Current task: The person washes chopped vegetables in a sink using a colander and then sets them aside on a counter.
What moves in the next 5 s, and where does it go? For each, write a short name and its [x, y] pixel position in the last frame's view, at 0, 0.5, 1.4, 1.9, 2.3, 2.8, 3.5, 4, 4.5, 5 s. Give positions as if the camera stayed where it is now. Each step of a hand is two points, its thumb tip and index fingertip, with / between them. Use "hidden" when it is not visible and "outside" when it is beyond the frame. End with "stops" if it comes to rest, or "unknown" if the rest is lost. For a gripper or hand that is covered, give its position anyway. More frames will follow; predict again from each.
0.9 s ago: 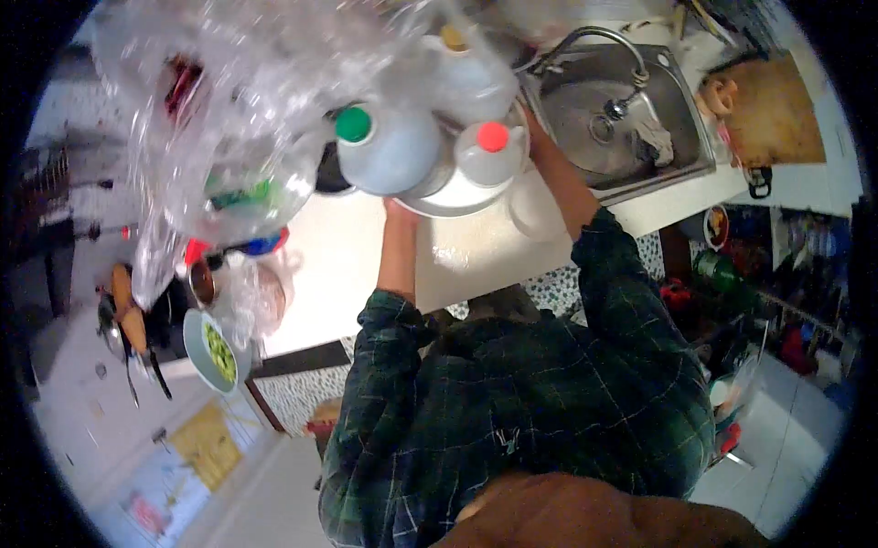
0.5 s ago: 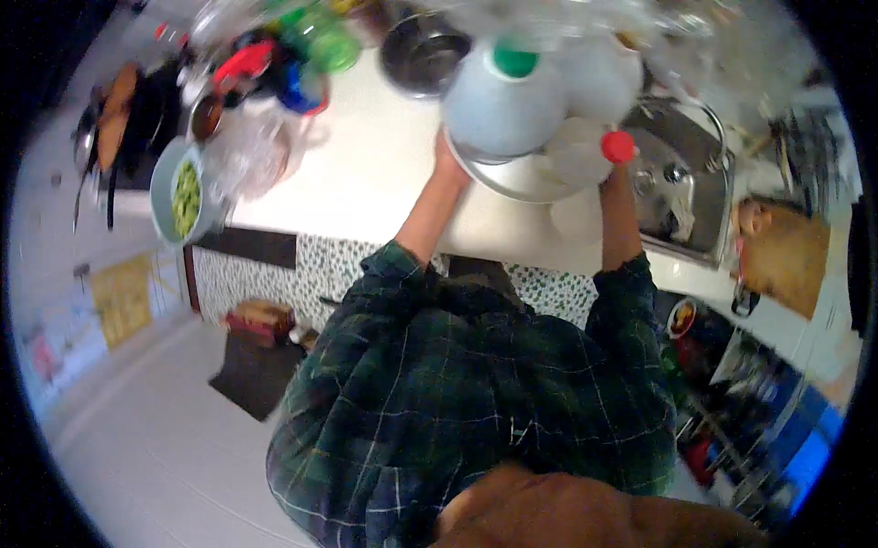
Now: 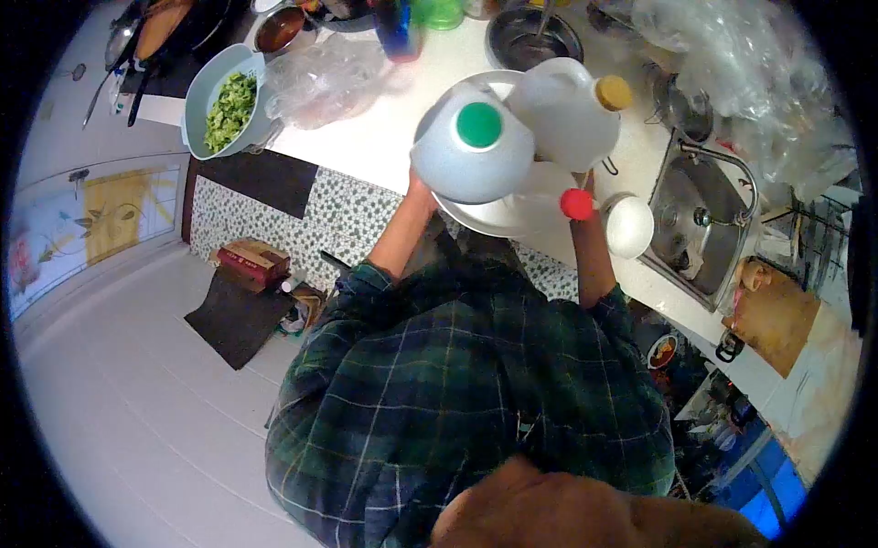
white basin holding plastic jugs: [505, 153] [408, 122] [402, 121] [336, 108] [306, 76] [326, 58] stops
clear plastic bag of meat: [327, 82] [327, 82] [309, 67] [236, 185] [245, 200] [325, 175] [443, 69] stops
black wire trivet: [606, 163] [606, 163] [606, 163] [606, 163] [606, 163] [600, 152] [589, 134] [607, 119] [625, 103] [647, 82]
steel bowl with ladle: [532, 38] [532, 38] [532, 38] [532, 38] [532, 38] [532, 38] [532, 38] [532, 38] [532, 38] [535, 65]
left hand: [430, 146]/[447, 136] [347, 125]/[348, 118] [300, 78]/[293, 63] [229, 196]/[218, 188] [238, 224]/[229, 212] [305, 189]/[300, 177] [415, 74]/[401, 59] [482, 151]/[485, 148] [508, 80]/[488, 73] [526, 85]/[521, 83]
right hand: [582, 153]/[566, 143] [488, 113]/[476, 109] [484, 154]/[474, 153] [413, 141]/[396, 141] [371, 107]/[349, 112] [414, 141]/[406, 137] [609, 166]/[622, 157] [612, 147]/[606, 149] [622, 94]/[615, 91] [645, 249]/[653, 248]

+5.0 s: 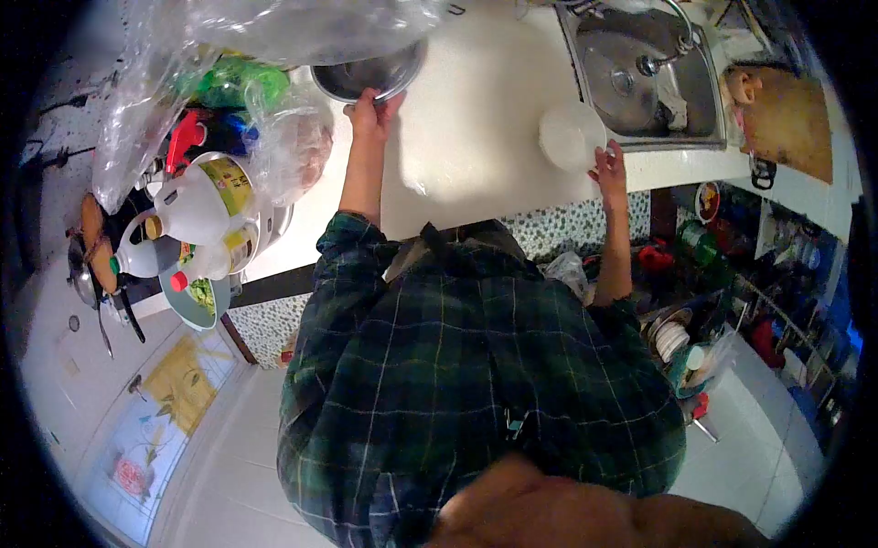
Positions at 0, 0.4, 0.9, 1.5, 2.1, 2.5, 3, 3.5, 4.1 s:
steel bowl with ladle: [368, 68] [370, 56] [412, 36] outside [423, 7] [420, 9] [424, 21] stops
small white bowl: [572, 137] [568, 136] [568, 136] [568, 138] [565, 138] [565, 138] [550, 135] [469, 116] [323, 66]
left hand: [376, 92]/[374, 90] [375, 100]/[359, 80] [406, 71]/[397, 60] [408, 8]/[424, 1] [363, 6]/[373, 1] [375, 4]/[359, 6] [432, 142]/[436, 142] [382, 207]/[386, 194] outside
right hand: [600, 150]/[611, 141] [585, 162]/[593, 149] [584, 162]/[593, 145] [585, 163]/[597, 144] [583, 164]/[596, 145] [584, 161]/[597, 144] [571, 160]/[578, 146] [496, 137]/[499, 121] [331, 91]/[339, 84]

